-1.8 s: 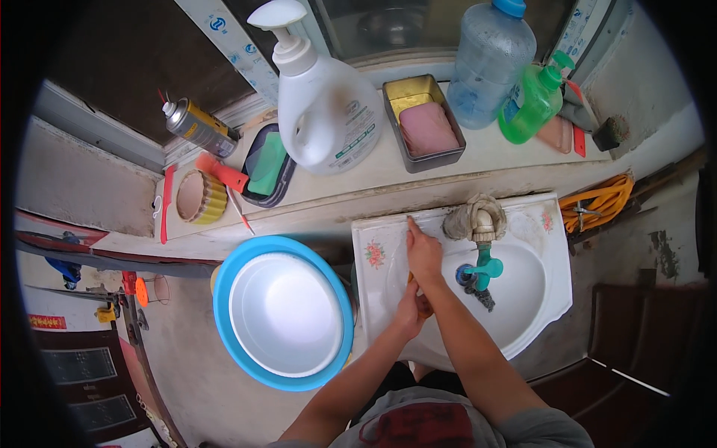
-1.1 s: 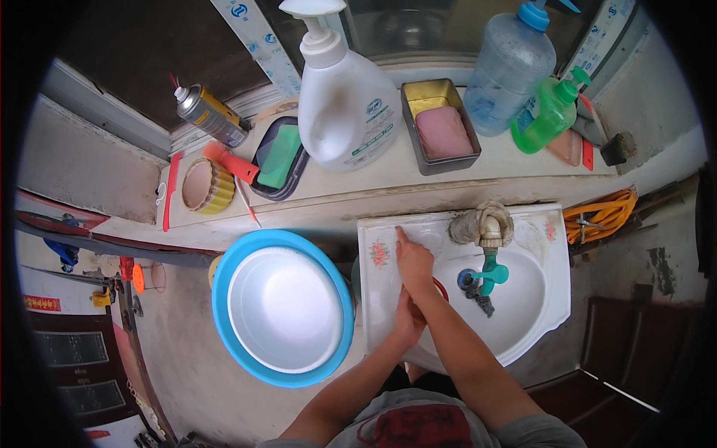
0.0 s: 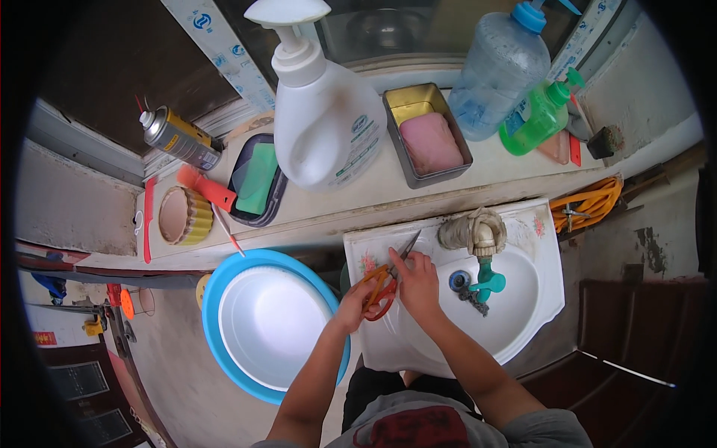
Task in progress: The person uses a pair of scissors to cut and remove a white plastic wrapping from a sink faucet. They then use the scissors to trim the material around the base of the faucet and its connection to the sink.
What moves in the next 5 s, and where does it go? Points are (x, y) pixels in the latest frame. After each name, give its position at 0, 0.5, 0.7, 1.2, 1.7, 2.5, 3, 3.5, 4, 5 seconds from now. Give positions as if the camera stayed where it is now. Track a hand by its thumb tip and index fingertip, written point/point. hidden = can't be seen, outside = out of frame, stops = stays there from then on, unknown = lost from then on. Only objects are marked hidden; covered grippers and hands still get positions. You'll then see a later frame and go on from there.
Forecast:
scissors with orange and red handles: (391, 272) (397, 265) (394, 265) (405, 277) (406, 280) (405, 277) (406, 268) (407, 249) (403, 255) (404, 260)
left hand: (374, 279)/(386, 276) (383, 268)/(391, 266) (385, 270)/(392, 268) (388, 286)/(400, 279) (391, 289)/(403, 280) (396, 286)/(405, 277) (395, 276)/(404, 267) (396, 249)/(405, 247) (396, 252)/(404, 253) (397, 255)/(407, 259)
right hand: (404, 275)/(395, 249) (406, 259)/(405, 253) (403, 261)/(402, 254) (411, 268)/(412, 264) (413, 267)/(414, 265) (414, 264)/(416, 262) (416, 257)/(417, 255) (418, 243)/(418, 237) stops

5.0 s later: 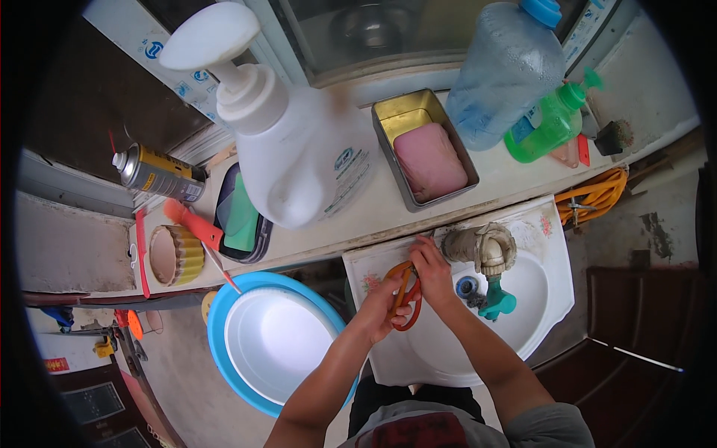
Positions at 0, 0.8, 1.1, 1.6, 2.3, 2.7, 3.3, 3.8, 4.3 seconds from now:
scissors with orange and red handles: (409, 276) (420, 288) (402, 291) (425, 282) (397, 309) (413, 299) (433, 296) (443, 302) (424, 346)
left hand: (401, 273)/(412, 275) (414, 302)/(420, 290) (403, 304)/(411, 297) (429, 307)/(424, 291) (404, 334)/(400, 315) (408, 321)/(412, 301) (428, 315)/(436, 298) (438, 321)/(441, 304) (424, 367)/(425, 347)
right hand: (420, 260)/(418, 253) (424, 272)/(424, 268) (403, 274)/(403, 272) (421, 269)/(423, 267) (396, 291)/(398, 289) (416, 282)/(417, 279) (437, 282)/(436, 279) (442, 286)/(441, 284) (423, 327)/(423, 328)

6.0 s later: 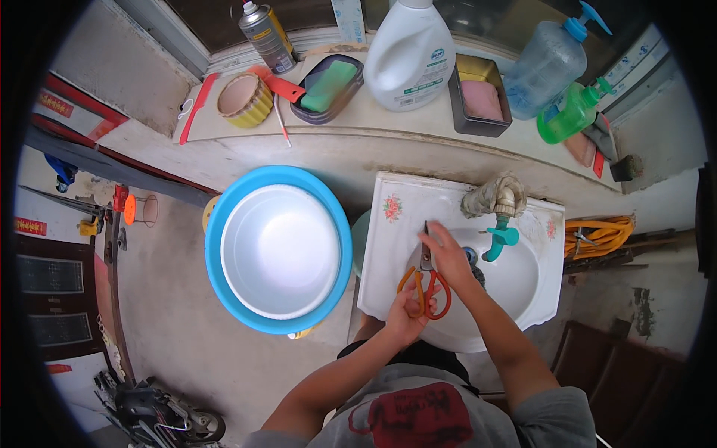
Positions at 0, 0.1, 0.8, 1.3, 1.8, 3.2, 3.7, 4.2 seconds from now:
scissors with orange and red handles: (425, 272) (436, 272) (448, 270) (455, 267) (454, 261) (449, 269) (447, 259) (435, 257)
left hand: (412, 293)/(423, 277) (431, 296)/(441, 287) (454, 293)/(463, 287) (448, 258)/(466, 263) (442, 255)/(460, 255) (441, 264)/(455, 267) (441, 254)/(455, 260) (431, 257)/(442, 262)
right hand: (436, 248)/(427, 236) (453, 257)/(447, 244) (464, 292)/(462, 267) (467, 293)/(461, 268) (466, 283)/(457, 260) (459, 293)/(451, 268) (454, 283)/(449, 260) (443, 288)/(438, 262)

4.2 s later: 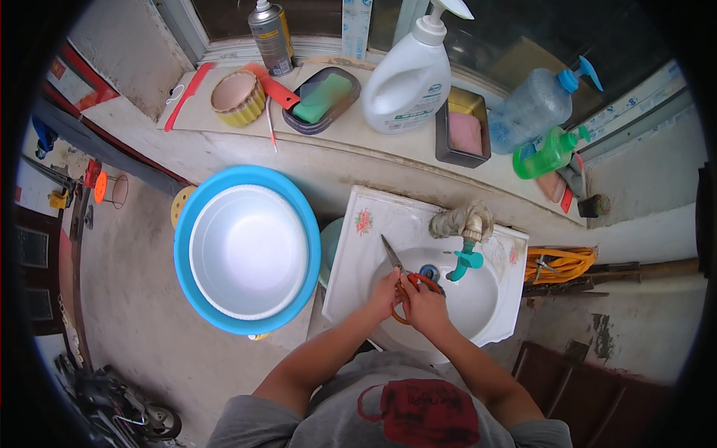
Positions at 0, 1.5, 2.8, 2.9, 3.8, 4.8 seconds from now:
scissors with orange and red handles: (401, 272) (434, 275) (469, 247) (475, 249) (483, 234) (475, 235)
left hand: (396, 272)/(407, 277) (433, 268)/(439, 277) (456, 247)/(467, 248) (462, 249)/(472, 250) (473, 228)/(474, 228) (443, 229)/(437, 232)
right hand: (407, 302)/(404, 278) (434, 296)/(442, 275) (482, 267)/(477, 250) (488, 268)/(483, 251) (497, 249)/(490, 231) (495, 250)/(486, 235)

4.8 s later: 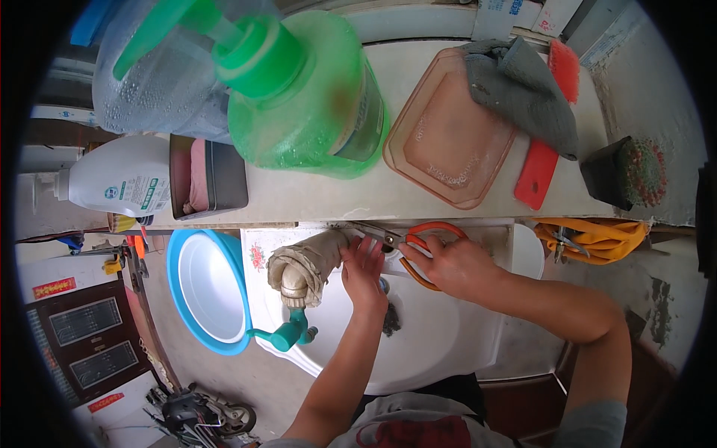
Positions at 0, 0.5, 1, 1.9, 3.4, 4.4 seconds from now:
scissors with orange and red handles: (400, 241) (386, 243) (393, 247) (396, 238) (377, 238) (376, 238)
left hand: (341, 247)/(358, 238) (360, 241)/(377, 233) (367, 241)/(389, 236) (366, 235)/(387, 232) (371, 237)/(389, 224) (366, 238)/(383, 228)
right hand: (430, 264)/(411, 243) (415, 270)/(394, 248) (420, 273)/(399, 251) (418, 261)/(402, 243) (404, 260)/(388, 241) (395, 261)/(380, 239)

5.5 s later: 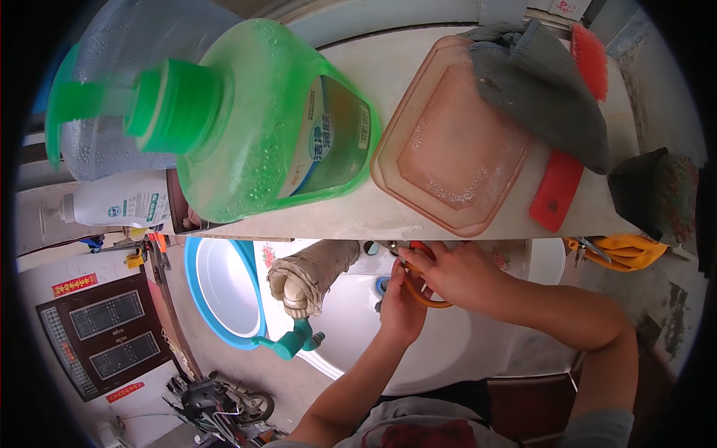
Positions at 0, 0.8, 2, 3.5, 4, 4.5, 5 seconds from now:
left hand: (399, 267)/(413, 249) (372, 250)/(399, 241) (379, 249)/(402, 238) (391, 253)/(410, 249) stops
right hand: (431, 273)/(412, 247) (409, 263)/(399, 266) (420, 255)/(410, 263) (432, 267)/(421, 270) (432, 276)/(420, 268) (430, 274)/(416, 265) (425, 280)/(414, 268)

